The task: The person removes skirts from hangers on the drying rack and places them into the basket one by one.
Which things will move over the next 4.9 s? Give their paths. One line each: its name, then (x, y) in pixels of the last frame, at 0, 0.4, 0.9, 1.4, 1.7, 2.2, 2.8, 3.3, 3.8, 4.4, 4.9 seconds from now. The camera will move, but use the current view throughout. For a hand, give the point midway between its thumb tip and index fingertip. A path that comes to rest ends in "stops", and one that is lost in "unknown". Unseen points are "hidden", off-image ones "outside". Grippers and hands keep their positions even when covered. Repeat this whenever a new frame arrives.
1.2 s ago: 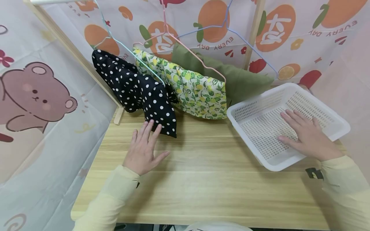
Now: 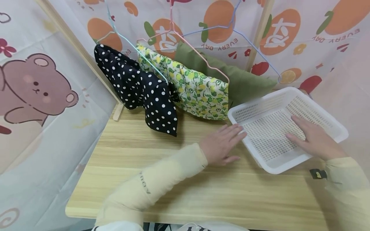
white plastic basket: (283, 130) (284, 130) (285, 131) (277, 134) (275, 137) (270, 140) (255, 141) (250, 141) (241, 141) (231, 139) (225, 140)
left hand: (234, 146) (245, 154) (241, 153) (232, 157) (234, 163) (228, 165) (207, 152) (199, 148) (187, 142) (174, 138) (168, 137)
right hand: (281, 126) (282, 131) (280, 138) (277, 147) (279, 146) (275, 148) (274, 150) (270, 151) (270, 142) (261, 139) (255, 136)

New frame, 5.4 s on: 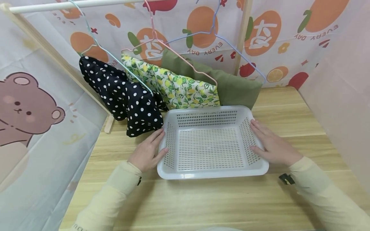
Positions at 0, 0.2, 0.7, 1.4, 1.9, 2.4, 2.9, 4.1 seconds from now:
left hand: (156, 140) (155, 139) (154, 140) (148, 137) (147, 130) (158, 109) (174, 76) (199, 27)
right hand: (242, 136) (243, 133) (241, 133) (241, 125) (232, 110) (238, 87) (243, 74) (252, 75)

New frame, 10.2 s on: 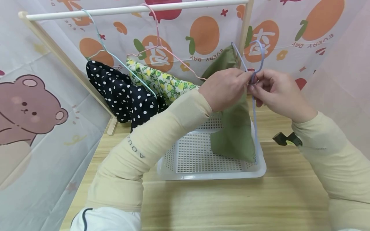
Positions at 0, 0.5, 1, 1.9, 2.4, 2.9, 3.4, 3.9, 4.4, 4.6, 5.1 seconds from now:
blue wire hanger: (253, 83) (253, 90) (253, 96) (256, 95) (265, 99) (265, 111) (268, 125) (282, 117) (286, 113) (287, 111) (281, 97)
olive green skirt: (234, 123) (233, 130) (230, 135) (232, 125) (233, 124) (233, 126) (235, 125) (229, 125) (227, 126) (226, 128) (218, 138)
left hand: (239, 78) (243, 86) (247, 93) (211, 73) (201, 56) (206, 49) (213, 36) (207, 23) (190, 37) (186, 45) (177, 68)

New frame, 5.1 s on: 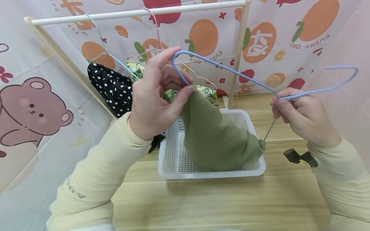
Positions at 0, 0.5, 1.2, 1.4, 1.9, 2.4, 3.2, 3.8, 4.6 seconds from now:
blue wire hanger: (276, 95) (267, 96) (263, 96) (259, 94) (254, 98) (257, 97) (264, 89) (263, 88) (257, 92)
olive green skirt: (217, 136) (215, 136) (217, 136) (217, 135) (214, 136) (214, 135) (216, 128) (215, 130) (214, 133)
left hand: (176, 68) (169, 72) (176, 93) (179, 96) (177, 96) (175, 102) (172, 114) (170, 123) (168, 137)
right hand: (266, 105) (259, 104) (253, 103) (252, 103) (245, 105) (248, 103) (254, 96) (254, 95) (249, 99)

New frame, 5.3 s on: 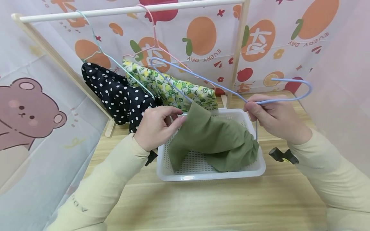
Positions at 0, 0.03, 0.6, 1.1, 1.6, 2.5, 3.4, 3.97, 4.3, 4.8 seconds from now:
blue wire hanger: (247, 102) (246, 102) (246, 105) (249, 101) (255, 96) (267, 89) (269, 87) (245, 101) (235, 106) (231, 108)
olive green skirt: (212, 139) (212, 139) (211, 139) (211, 135) (208, 132) (210, 133) (211, 138) (216, 144) (217, 146) (217, 147)
left hand: (175, 117) (176, 117) (180, 124) (176, 124) (165, 124) (162, 128) (162, 138) (177, 130) (194, 128) (190, 138)
right hand: (238, 110) (237, 110) (237, 113) (242, 110) (248, 105) (258, 96) (259, 96) (237, 109) (227, 114) (224, 116)

